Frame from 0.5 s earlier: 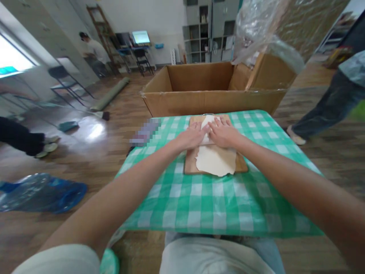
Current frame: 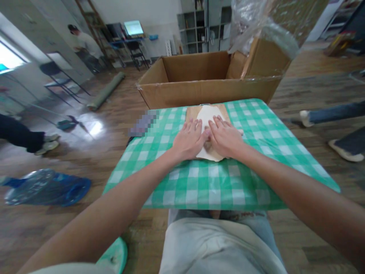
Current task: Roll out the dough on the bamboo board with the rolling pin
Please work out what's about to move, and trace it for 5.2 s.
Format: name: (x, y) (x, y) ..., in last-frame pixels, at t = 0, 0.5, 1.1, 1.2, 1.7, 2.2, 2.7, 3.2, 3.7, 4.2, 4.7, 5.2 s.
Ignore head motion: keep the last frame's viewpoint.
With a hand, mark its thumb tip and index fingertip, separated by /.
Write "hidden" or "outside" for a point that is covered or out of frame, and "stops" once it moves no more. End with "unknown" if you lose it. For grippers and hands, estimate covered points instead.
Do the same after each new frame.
wooden rolling pin: (209, 138) (210, 137) (206, 122) (206, 122) (211, 136) (212, 141) (208, 123) (208, 121) (213, 136) (210, 144) (206, 139) (207, 141)
left hand: (206, 133)/(202, 124) (209, 129)/(204, 122) (202, 106)/(203, 99) (203, 107)/(203, 100) (216, 128)/(207, 121) (222, 155)/(211, 133) (209, 109)/(207, 104) (205, 107)/(205, 100) (223, 140)/(210, 125) (209, 132)/(211, 129) (208, 113)/(199, 108) (210, 114)/(202, 110)
right hand: (209, 133)/(210, 122) (211, 132)/(209, 123) (207, 106)/(204, 107) (207, 108)/(205, 107) (215, 130)/(216, 118) (218, 157)/(219, 133) (206, 111)/(208, 105) (206, 107)/(209, 102) (219, 142)/(219, 125) (226, 161)/(222, 142) (216, 141)/(218, 142) (216, 142)/(219, 143)

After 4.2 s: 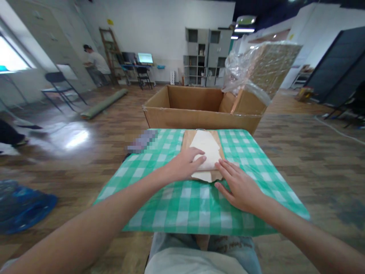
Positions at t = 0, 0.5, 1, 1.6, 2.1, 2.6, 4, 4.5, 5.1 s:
wooden rolling pin: (204, 166) (200, 162) (201, 163) (202, 161) (242, 124) (231, 132) (200, 142) (199, 148) (200, 139)
sheet of pale dough: (205, 154) (201, 157) (200, 157) (201, 152) (209, 107) (204, 152) (203, 160) (201, 157) (203, 162)
left hand: (204, 155)/(205, 153) (204, 138)/(196, 133) (205, 139)/(198, 134) (209, 128)/(203, 128) (213, 99)/(207, 96) (208, 184)/(202, 181) (200, 137)/(197, 137) (202, 154)/(195, 141) (200, 131)/(193, 126)
right hand: (217, 183)/(214, 165) (209, 164)/(211, 165) (209, 165)/(212, 166) (211, 165)/(213, 164) (245, 134)/(242, 137) (236, 140)/(235, 144) (204, 132)/(206, 132) (204, 147)/(207, 139) (200, 132)/(205, 129)

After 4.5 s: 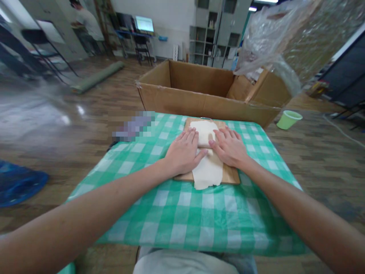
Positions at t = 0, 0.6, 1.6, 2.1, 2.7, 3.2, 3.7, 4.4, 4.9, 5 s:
wooden rolling pin: (204, 143) (204, 131) (205, 127) (205, 126) (204, 133) (203, 146) (204, 141) (205, 126) stops
sheet of pale dough: (206, 154) (206, 160) (205, 163) (205, 162) (205, 155) (204, 152) (204, 153) (204, 159) stops
left hand: (207, 151)/(199, 134) (206, 121)/(197, 114) unknown
right hand: (211, 142)/(214, 133) (206, 122)/(211, 119) (204, 119)/(204, 121) (207, 116)/(207, 115) (205, 127)/(210, 123) (208, 158)/(212, 141) (206, 143)/(211, 130) (206, 116)/(204, 114) (208, 107)/(210, 118) (207, 109)/(210, 118)

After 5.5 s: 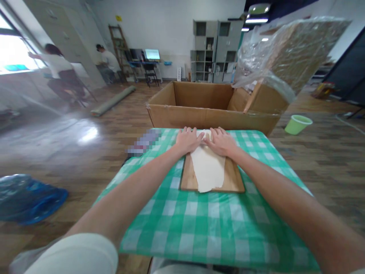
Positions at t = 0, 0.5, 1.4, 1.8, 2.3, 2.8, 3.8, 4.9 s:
wooden rolling pin: (205, 142) (205, 156) (219, 139) (210, 152) (210, 142) (207, 136) (212, 143) (209, 138)
sheet of pale dough: (208, 161) (208, 163) (212, 172) (207, 178) (208, 181) (212, 187) (212, 180) (210, 181)
left hand: (204, 135)/(196, 132) (197, 162)/(198, 157) (209, 213)/(216, 203) (201, 146)/(202, 139) (204, 133)/(201, 131) (205, 126)/(205, 126) (208, 147)/(201, 137) (202, 130)/(204, 127)
right hand: (204, 139)/(211, 130) (214, 158)/(215, 159) (227, 149)/(227, 149) (221, 155)/(217, 151) (213, 141)/(217, 135) (207, 131)/(209, 130) (207, 152)/(209, 140) (202, 132)/(204, 130)

